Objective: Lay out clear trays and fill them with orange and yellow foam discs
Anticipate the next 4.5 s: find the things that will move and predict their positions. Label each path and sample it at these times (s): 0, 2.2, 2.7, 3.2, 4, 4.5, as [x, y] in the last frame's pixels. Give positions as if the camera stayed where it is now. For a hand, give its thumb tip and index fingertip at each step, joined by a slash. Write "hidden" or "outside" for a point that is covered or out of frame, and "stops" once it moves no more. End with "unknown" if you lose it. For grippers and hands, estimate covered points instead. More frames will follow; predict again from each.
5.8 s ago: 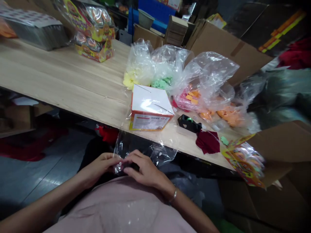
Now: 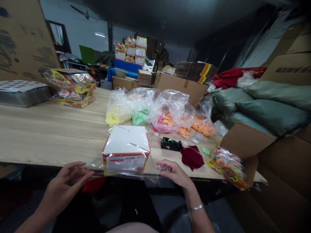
yellow printed display box: [127, 150] [127, 150] [127, 150] [127, 150] [127, 150] [123, 157]
clear plastic wrapping bag: [126, 162] hidden [120, 171] [118, 170] [118, 170] [121, 161]
right hand: [160, 175]/[157, 166] [188, 183]/[182, 187] [152, 207]/[152, 213] [176, 207]/[178, 176] [146, 195]/[143, 201] [147, 160]/[145, 166]

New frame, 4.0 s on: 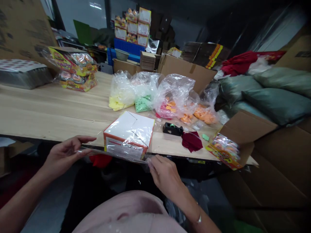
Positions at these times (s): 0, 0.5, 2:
clear plastic wrapping bag: [125, 145] [128, 138] [129, 138]
left hand: [90, 150]/[76, 156] [110, 126]/[98, 131] [90, 134]/[90, 133]
right hand: [151, 165]/[148, 170] [152, 138]/[149, 144] [166, 147]/[164, 150]

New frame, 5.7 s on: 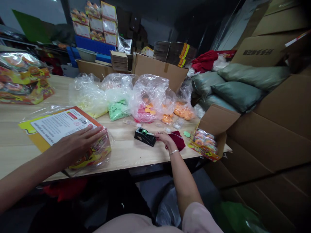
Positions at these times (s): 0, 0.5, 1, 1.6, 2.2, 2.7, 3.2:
yellow printed display box: hidden hidden [71, 139] [68, 138] [62, 143] [58, 150] [83, 148]
clear plastic wrapping bag: hidden hidden [72, 141] [69, 140] [65, 144] [59, 150] [82, 152]
right hand: [153, 135]/[156, 137] [156, 139]/[157, 140] [154, 141]/[155, 145] [99, 141]/[100, 149] [89, 162]/[94, 144] [81, 158]/[96, 135] [104, 119]/[101, 134]

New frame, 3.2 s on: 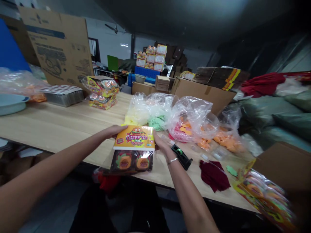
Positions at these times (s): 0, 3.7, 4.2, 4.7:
yellow printed display box: [134, 149] [89, 100] hidden hidden
clear plastic wrapping bag: [133, 152] [89, 101] hidden hidden
left hand: [132, 126]/[127, 134] [126, 142]/[125, 142] [178, 198]/[176, 202] [211, 218]/outside
right hand: [153, 130]/[146, 141] [136, 135]/[127, 137] [212, 214]/[203, 217] [196, 225]/[200, 205]

